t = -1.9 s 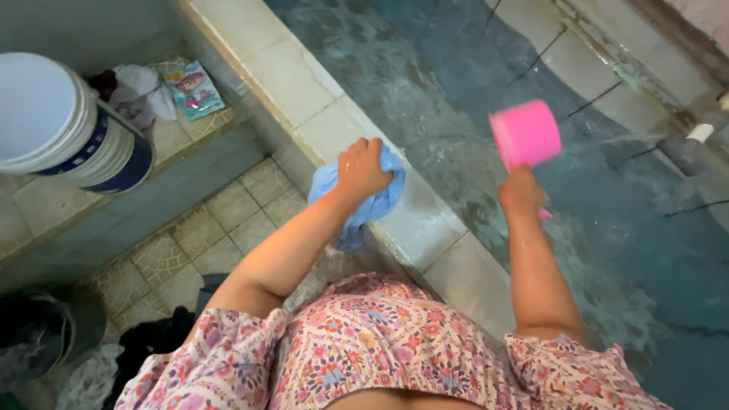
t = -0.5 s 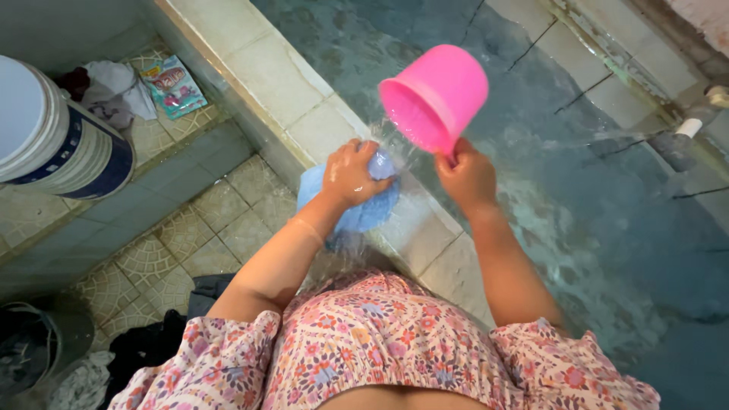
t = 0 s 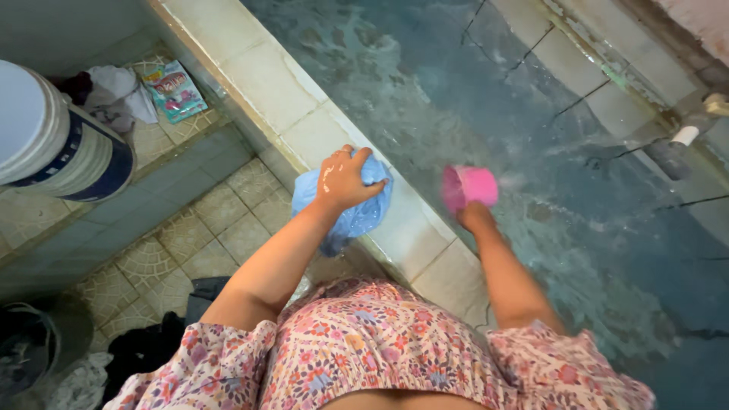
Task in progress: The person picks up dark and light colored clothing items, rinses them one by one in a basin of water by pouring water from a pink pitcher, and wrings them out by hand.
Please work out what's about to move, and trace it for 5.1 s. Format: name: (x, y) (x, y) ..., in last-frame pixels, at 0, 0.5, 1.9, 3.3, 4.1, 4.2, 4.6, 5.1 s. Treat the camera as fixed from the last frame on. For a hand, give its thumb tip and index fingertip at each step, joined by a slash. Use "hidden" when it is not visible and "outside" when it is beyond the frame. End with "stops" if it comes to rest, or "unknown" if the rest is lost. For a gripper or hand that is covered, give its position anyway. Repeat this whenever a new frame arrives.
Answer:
pink plastic water dipper: (470, 188) (431, 151) (383, 80) hidden hidden hidden hidden hidden
light blue garment: (344, 204) (340, 204) (283, 182) (549, 185) (573, 204) (588, 205) (678, 330) (678, 330)
left hand: (384, 182)/(370, 152) (380, 182)/(365, 151) (294, 172)/(285, 140) (387, 194)/(390, 189) (404, 213)/(404, 207) (394, 208)/(388, 197) (330, 202)/(322, 187) outside
right hand: (459, 209)/(465, 212) (446, 177)/(445, 184) (396, 117)/(404, 116) (532, 196)/(580, 174) (538, 189)/(567, 172) (540, 187)/(574, 171) (388, 193)/(407, 156) (280, 299)/(270, 263)

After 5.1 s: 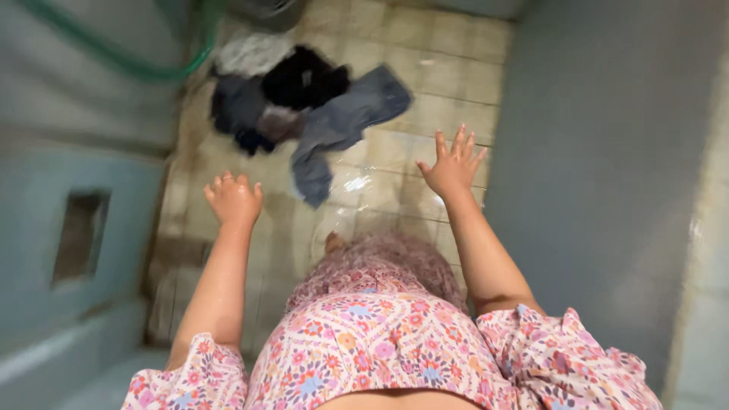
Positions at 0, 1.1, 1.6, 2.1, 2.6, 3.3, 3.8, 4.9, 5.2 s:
brown and dark gray garment: (279, 122) (279, 122) (293, 128) (274, 128) (232, 99) (393, 122) (590, 154) (494, 138) (497, 121)
left hand: (258, 188)/(242, 180) (220, 211)/(211, 210) (248, 228)/(241, 229) (254, 216)/(247, 216) (253, 168)/(255, 166) (300, 101)/(302, 93) (411, 120)/(429, 110) (451, 57)/(450, 48) (493, 26)/(493, 10)
right hand: (417, 164)/(440, 130) (286, 154)/(291, 150) (287, 136)/(295, 137) (273, 137)/(275, 145) (256, 70)/(262, 90) (549, 86)/(490, 115) outside (601, 164)/(607, 161) (608, 179)/(606, 181)

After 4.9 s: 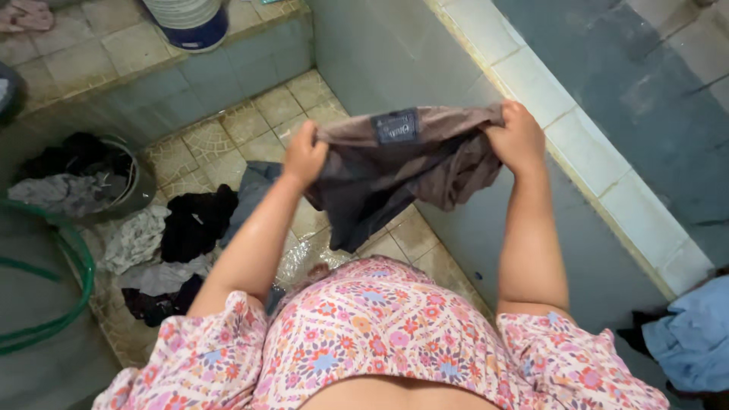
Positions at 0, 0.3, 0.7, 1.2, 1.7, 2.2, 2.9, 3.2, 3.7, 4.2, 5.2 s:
pink plastic water dipper: outside outside outside outside outside outside outside outside outside (565, 41) (523, 117)
brown and dark gray garment: (399, 163) (391, 151) (391, 140) (422, 121) (438, 128) (414, 128) (351, 134) (340, 132) (298, 127) (388, 116) (405, 157)
left hand: (323, 139)/(318, 134) (330, 103)/(322, 94) (371, 68)/(369, 67) (382, 78)/(396, 61) (379, 134)/(375, 111) (371, 136)/(361, 129) (336, 108)/(331, 96) (345, 155)/(288, 90) (284, 115)/(261, 99) (397, 125)/(375, 92) (432, 178)/(442, 134)
right hand: (476, 123)/(479, 117) (493, 124)/(493, 125) (443, 104)/(445, 69) (437, 100)/(442, 67) (505, 99)/(509, 54) (516, 119)/(525, 92) (388, 124)/(387, 100) (344, 109)/(344, 73) outside (542, 89)/(544, 93) (520, 153)/(519, 158)

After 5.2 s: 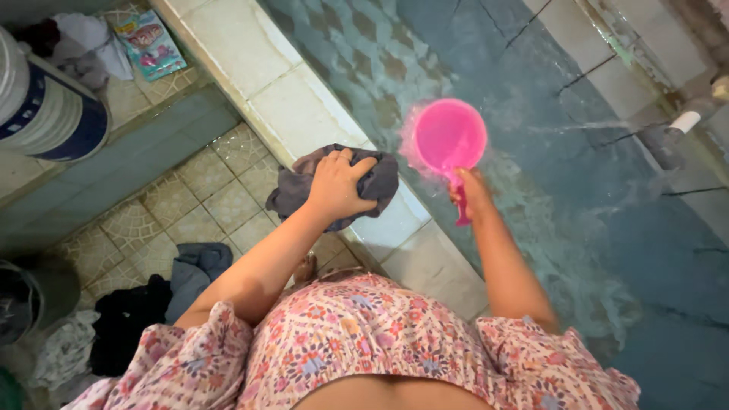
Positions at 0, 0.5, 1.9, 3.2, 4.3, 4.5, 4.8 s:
pink plastic water dipper: (449, 138) (416, 104) (446, 148) (511, 139) (398, 100) (397, 87) (434, 74)
brown and dark gray garment: (339, 187) (339, 175) (331, 174) (335, 172) (344, 178) (343, 174) (342, 170)
left hand: (371, 204)/(374, 161) (371, 175)/(354, 131) (361, 156)/(363, 120) (369, 153)/(363, 123) (379, 160)/(367, 127) stops
right hand: (457, 170)/(457, 175) (425, 152)/(430, 152) (456, 176)/(457, 183) (502, 175)/(506, 172) (412, 148)/(421, 144) (406, 147)/(423, 145) (432, 133)/(444, 132)

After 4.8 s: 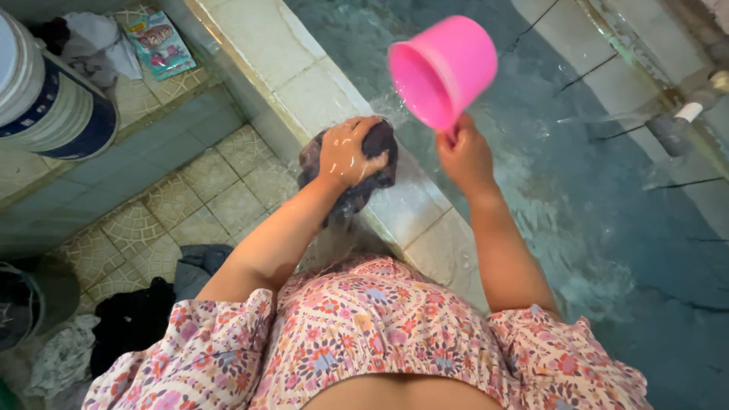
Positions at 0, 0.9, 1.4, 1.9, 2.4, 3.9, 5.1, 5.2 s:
pink plastic water dipper: (443, 72) (449, 128) (420, 102) (467, 84) (471, 182) (519, 139) (411, 100) (409, 101)
right hand: (440, 131)/(453, 130) (457, 164)/(459, 167) (426, 148)/(437, 147) (460, 139)/(470, 138) (461, 200)/(463, 209) (507, 180)/(513, 173) (421, 145)/(430, 143) (418, 151)/(431, 149)

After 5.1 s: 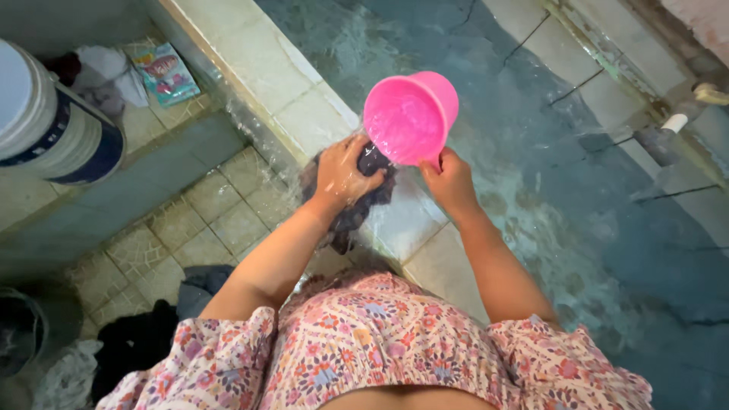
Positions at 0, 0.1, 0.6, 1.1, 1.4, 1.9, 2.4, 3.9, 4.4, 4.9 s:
pink plastic water dipper: (410, 117) (408, 118) (509, 140) (455, 184) (435, 145) (410, 117) (493, 148) (428, 93) (464, 180) (426, 142)
right hand: (421, 160)/(430, 158) (419, 165)/(431, 164) (499, 180)/(506, 175) (464, 203)/(468, 211) (451, 177)/(452, 184) (421, 162)/(434, 164) (486, 181)/(492, 175) (432, 148)/(445, 152) (460, 201)/(465, 201) (449, 170)/(444, 177)

